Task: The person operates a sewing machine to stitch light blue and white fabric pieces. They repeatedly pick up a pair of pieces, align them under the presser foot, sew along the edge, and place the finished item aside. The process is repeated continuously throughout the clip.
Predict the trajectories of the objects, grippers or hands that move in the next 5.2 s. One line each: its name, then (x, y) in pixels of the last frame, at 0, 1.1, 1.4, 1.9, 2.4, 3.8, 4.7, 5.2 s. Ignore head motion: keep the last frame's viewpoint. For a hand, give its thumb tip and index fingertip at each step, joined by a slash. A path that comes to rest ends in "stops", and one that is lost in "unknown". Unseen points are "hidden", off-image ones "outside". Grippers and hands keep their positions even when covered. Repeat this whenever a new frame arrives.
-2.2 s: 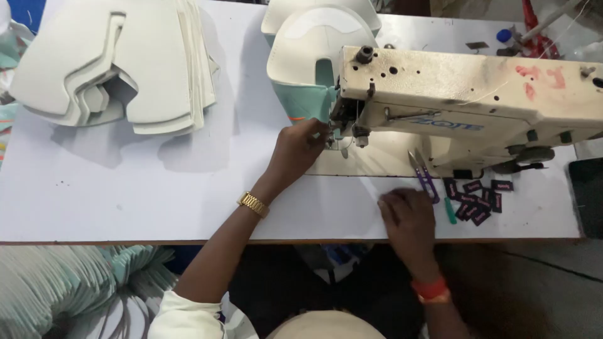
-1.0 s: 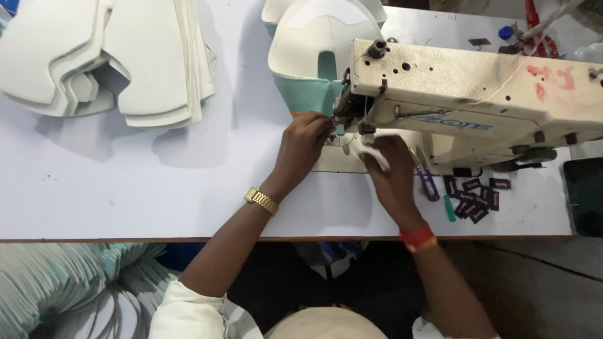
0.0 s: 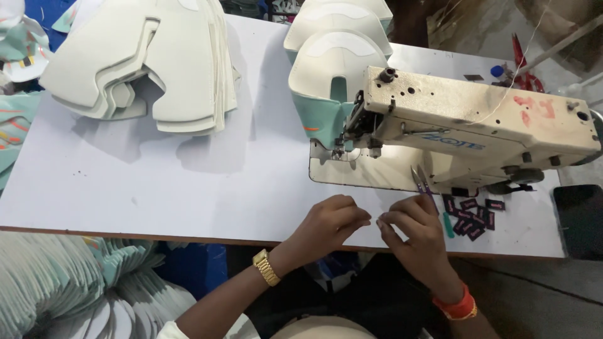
left hand: (363, 223)/(366, 215) (349, 190)/(354, 194) (338, 184)/(337, 172) (328, 181)/(329, 166) (330, 185)/(333, 168) (333, 185)/(338, 170) (333, 186)/(336, 168) (330, 147)/(335, 139)
right hand: (381, 223)/(384, 220) (358, 185)/(362, 189) (358, 165)/(362, 168) (351, 157)/(358, 154) (351, 157)/(359, 154) (347, 156)/(353, 153) (346, 153)/(349, 151) (344, 154)/(347, 145)

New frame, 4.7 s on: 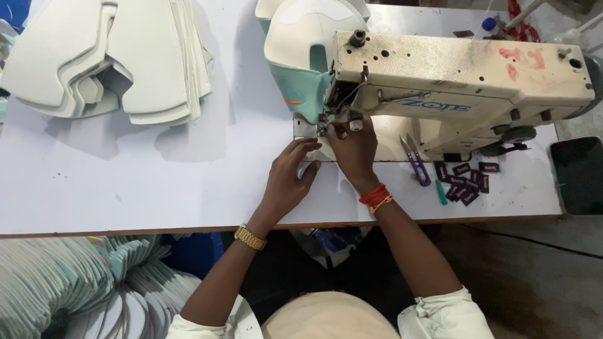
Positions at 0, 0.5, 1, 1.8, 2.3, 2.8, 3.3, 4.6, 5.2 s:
white and light blue shoe upper: (138, 47) (138, 47) (138, 47) (138, 47) (138, 47) (138, 47) (138, 47) outside (299, 64)
left hand: (317, 164)/(319, 145) (312, 123)/(316, 114) (301, 108)/(297, 109) (311, 182)/(320, 144) (313, 184)/(330, 156) (339, 176)/(332, 136) (304, 151)/(296, 127) outside (282, 81)/(267, 45)
right hand: (331, 127)/(335, 124) (329, 129)/(332, 118) (335, 128)/(340, 125) (323, 137)/(330, 135) (329, 147)/(333, 148) (341, 122)/(349, 117) (368, 134)/(381, 131) (378, 168)/(384, 148) (372, 124)/(385, 104)

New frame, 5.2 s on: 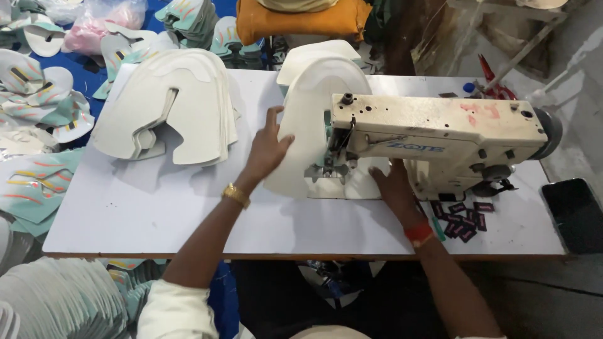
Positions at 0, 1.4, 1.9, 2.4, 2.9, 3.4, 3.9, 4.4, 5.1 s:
white and light blue shoe upper: (306, 122) (316, 145) (314, 142) (306, 140) (304, 143) (298, 138) (291, 134) (292, 134) (301, 135)
left hand: (292, 136)/(281, 109) (309, 177)/(317, 173) (309, 175)/(316, 172) (302, 168)/(312, 165) (296, 162)/(310, 162) (302, 160)/(311, 155) (305, 179)/(315, 139) (304, 170)/(310, 132) (261, 115)/(253, 90)
right hand: (371, 170)/(381, 153) (362, 178)/(345, 172) (364, 179)/(343, 175) (358, 167)/(348, 164) (363, 169)/(358, 158) (346, 179)/(350, 164) (335, 180)/(344, 158) (345, 172)/(347, 159) (357, 208)/(358, 185)

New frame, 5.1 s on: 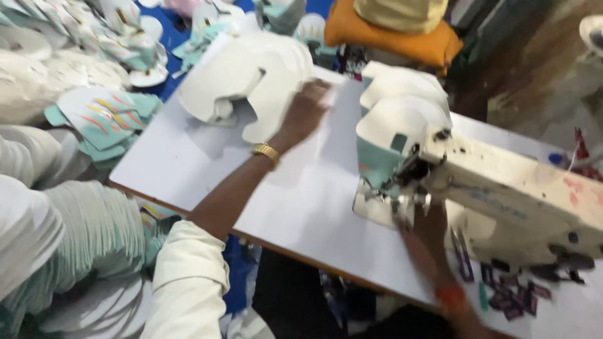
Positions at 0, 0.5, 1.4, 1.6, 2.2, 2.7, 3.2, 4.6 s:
white and light blue shoe upper: (269, 80) (268, 90) (394, 103) (382, 146) (401, 188) (395, 157) (390, 154) (378, 153)
left hand: (331, 113)/(334, 88) (239, 80)/(210, 66) (361, 106)/(358, 89) (364, 140)/(365, 122) (365, 214)/(374, 203) (366, 183)/(380, 180) (363, 181)/(371, 180) (361, 168)/(371, 170)
right hand: (392, 232)/(401, 211) (394, 248)/(406, 231) (431, 208)/(460, 193) (425, 198)/(441, 186) (424, 238)/(415, 223) (417, 203)/(400, 189) (413, 202)/(393, 192) (413, 195)/(410, 183)

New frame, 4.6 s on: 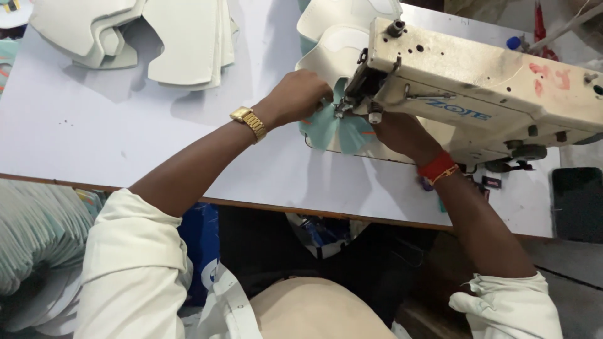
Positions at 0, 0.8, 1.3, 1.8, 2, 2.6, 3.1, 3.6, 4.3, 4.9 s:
white and light blue shoe upper: (330, 80) (333, 70) (326, 67) (338, 70) stops
white and light blue shoe upper: (181, 26) (181, 26) (181, 26) (181, 26) (187, 7) outside (329, 3) (329, 102) (338, 106) (334, 96)
left hand: (316, 102)/(327, 102) (319, 120)/(338, 77) (316, 113)/(334, 72) (221, 9)/outside outside outside (306, 5)/outside (305, 105)/(306, 69) (327, 147)/(332, 132) (321, 130)/(327, 122)
right hand: (375, 123)/(372, 110) (353, 132)/(364, 105) (352, 124)/(356, 107) (361, 172)/(380, 137) (363, 173)/(386, 137) (360, 175)/(382, 141) (380, 159)/(413, 130) (394, 160)/(400, 130) (375, 152)/(366, 132) (381, 142)/(356, 129)

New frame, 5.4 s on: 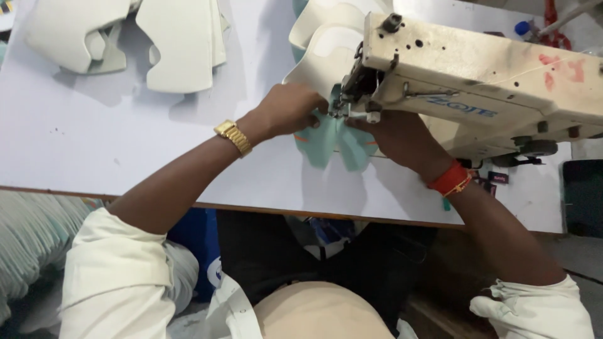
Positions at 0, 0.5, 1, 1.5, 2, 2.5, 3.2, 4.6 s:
white and light blue shoe upper: (325, 87) (326, 81) (329, 79) (327, 75) (325, 68) (323, 61) (334, 73) (334, 73)
white and light blue shoe upper: (174, 30) (174, 30) (174, 30) (174, 30) (174, 30) (174, 30) (110, 3) (309, 87)
left hand: (314, 122)/(321, 114) (314, 113)/(322, 104) (314, 111)/(322, 102) (312, 119)/(324, 86) (312, 121)/(327, 74) (310, 115)/(325, 67) (202, 6)/outside (302, 55)/(295, 35)
right hand: (359, 129)/(348, 116) (369, 116)/(354, 104) (372, 116)/(366, 104) (362, 127)/(368, 106) (350, 127)/(361, 109) (353, 123)/(358, 106) (362, 167)/(378, 130) (381, 124)/(390, 116)

